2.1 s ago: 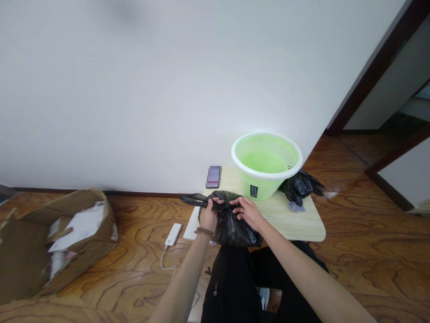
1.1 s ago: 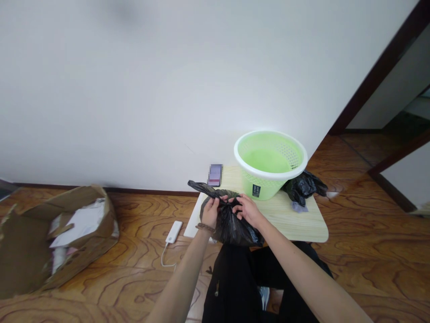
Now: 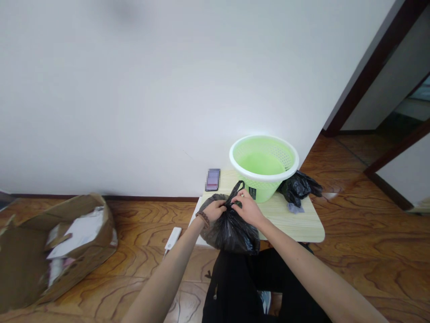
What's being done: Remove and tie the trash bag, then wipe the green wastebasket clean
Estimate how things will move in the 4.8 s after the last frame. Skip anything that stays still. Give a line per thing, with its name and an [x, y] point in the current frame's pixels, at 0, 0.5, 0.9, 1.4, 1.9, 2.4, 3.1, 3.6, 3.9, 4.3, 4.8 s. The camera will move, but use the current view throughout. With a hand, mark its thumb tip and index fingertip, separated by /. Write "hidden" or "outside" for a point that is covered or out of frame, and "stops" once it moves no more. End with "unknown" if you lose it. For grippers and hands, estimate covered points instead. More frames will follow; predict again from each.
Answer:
full black trash bag: [230, 226] [230, 227] [229, 229] [229, 224] [231, 218] [232, 219] [233, 218] [235, 217] stops
left hand: [226, 208]/[230, 209] [231, 207]/[228, 213] [228, 204]/[224, 214] [230, 202]/[226, 211] [227, 198]/[228, 202] [232, 210]/[231, 208] [235, 210]/[233, 209] [234, 211]/[239, 208] [235, 205]/[236, 203] [234, 203]/[234, 201] [228, 201]/[231, 201]
right hand: [234, 205]/[232, 203] [236, 208]/[232, 195] [233, 210]/[227, 194] [229, 206]/[231, 205] [230, 207]/[231, 209] [237, 218]/[239, 222] [240, 218]/[241, 221] [241, 215]/[241, 219] [242, 215]/[243, 220] [242, 216]/[242, 219] [241, 198]/[236, 197]

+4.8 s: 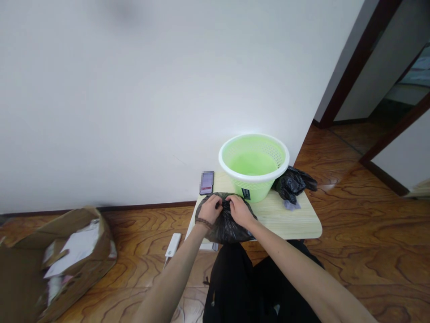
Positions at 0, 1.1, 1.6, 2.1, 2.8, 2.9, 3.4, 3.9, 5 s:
left hand: [219, 206]/[222, 206] [220, 207]/[220, 203] [220, 207]/[221, 205] [220, 207]/[223, 202] [220, 207]/[219, 209] [220, 208]/[220, 208] [218, 209]/[219, 207] [218, 209]/[217, 213] [216, 211]/[215, 209]
right hand: [232, 202]/[227, 201] [225, 206]/[220, 204] [225, 205]/[218, 203] [226, 207]/[221, 208] [227, 208]/[223, 210] [228, 207]/[225, 210] [225, 207]/[225, 208] stops

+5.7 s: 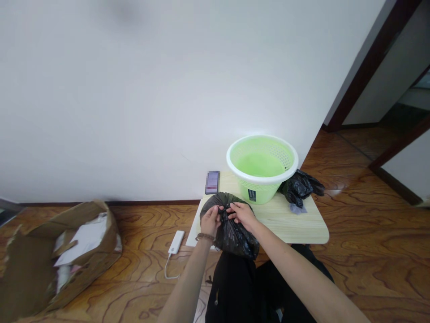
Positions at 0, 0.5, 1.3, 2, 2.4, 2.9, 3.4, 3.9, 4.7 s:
full black trash bag: [230, 226] [231, 226] [229, 223] [225, 220] [224, 220] [223, 220] [224, 219] [215, 218] [215, 218]
small gray cloth: [298, 209] [298, 209] [298, 209] [298, 209] [298, 209] [298, 209] [298, 209] [298, 208] [289, 222]
left hand: [219, 207]/[220, 207] [221, 206]/[224, 207] [227, 210]/[229, 200] [218, 216]/[213, 208] [221, 213]/[218, 203] [238, 217]/[231, 203] [237, 213]/[230, 199] [250, 175]/[243, 187] [260, 185]/[255, 183]
right hand: [230, 204]/[229, 207] [231, 199]/[231, 206] [232, 225]/[241, 206] [230, 217]/[232, 202] [238, 216]/[241, 203] [248, 228]/[248, 211] [265, 220]/[268, 208] [299, 220]/[298, 206] [293, 222]/[292, 223]

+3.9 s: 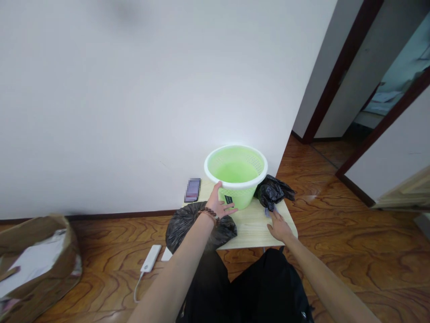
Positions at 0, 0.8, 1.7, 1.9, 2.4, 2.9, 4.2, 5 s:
green wastebasket: [236, 175] [228, 176] [237, 201] [238, 214] [242, 211] [250, 213] [248, 219] [255, 220]
small gray cloth: [271, 213] [262, 226] [316, 191] [304, 195] [256, 266] [260, 267] [258, 275] [251, 289]
left hand: [221, 182]/[218, 193] [229, 191]/[228, 189] [234, 272]/[224, 249] [236, 288]/[224, 261] [238, 308]/[223, 271] [242, 320]/[228, 279] [239, 315]/[226, 275] outside/[229, 281]
right hand: [270, 224]/[270, 211] [264, 226]/[264, 227] [325, 195]/[320, 192] [307, 220]/[301, 214] [254, 287]/[254, 252] [263, 275]/[270, 264] [268, 311]/[269, 285] outside/[257, 305]

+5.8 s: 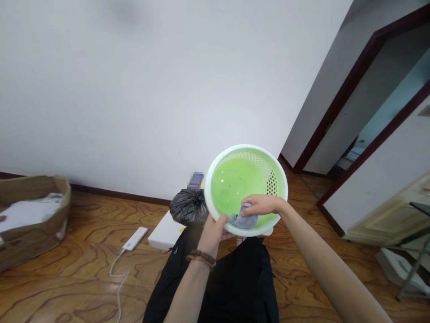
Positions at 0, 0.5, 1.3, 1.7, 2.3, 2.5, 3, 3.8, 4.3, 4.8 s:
green wastebasket: [246, 189] [249, 192] [241, 188] [237, 185] [230, 185] [225, 188] [231, 188] [234, 196] [246, 211] [252, 215]
small gray cloth: [245, 217] [238, 219] [256, 206] [231, 212] [225, 213] [228, 215] [222, 214] [233, 221] [243, 232] [246, 236]
left hand: [231, 219]/[228, 208] [232, 219]/[229, 208] [230, 218]/[225, 207] [228, 218]/[221, 206] [221, 218]/[216, 206] [217, 219]/[211, 206] [220, 219]/[215, 207] [218, 225]/[213, 210] [229, 236]/[226, 227] [235, 236]/[232, 228]
right hand: [243, 216]/[246, 216] [236, 217]/[235, 204] [263, 213]/[261, 216] [238, 220]/[232, 218] [230, 221]/[223, 223] [238, 223]/[230, 223] [233, 226]/[223, 225] [235, 230]/[231, 228] [242, 241]/[240, 237] [246, 242]/[242, 241]

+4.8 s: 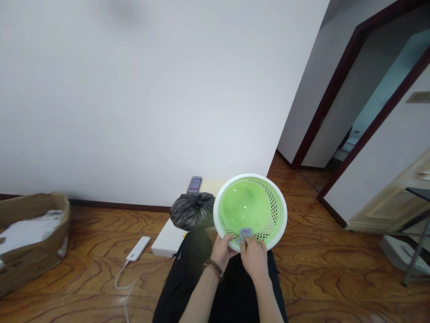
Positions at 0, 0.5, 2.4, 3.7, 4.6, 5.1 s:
green wastebasket: [250, 214] [251, 217] [251, 209] [255, 187] [245, 188] [254, 199]
small gray cloth: [246, 235] [241, 237] [252, 233] [261, 213] [253, 207] [259, 219]
left hand: [235, 236]/[231, 228] [227, 226]/[230, 226] [228, 223]/[227, 221] [235, 207]/[233, 202] [233, 204]/[229, 199] [237, 222]/[233, 216]
right hand: [246, 241]/[243, 241] [244, 243]/[244, 246] [254, 247]/[252, 241] [260, 223]/[258, 219] [252, 213]/[250, 210] [255, 225]/[256, 222]

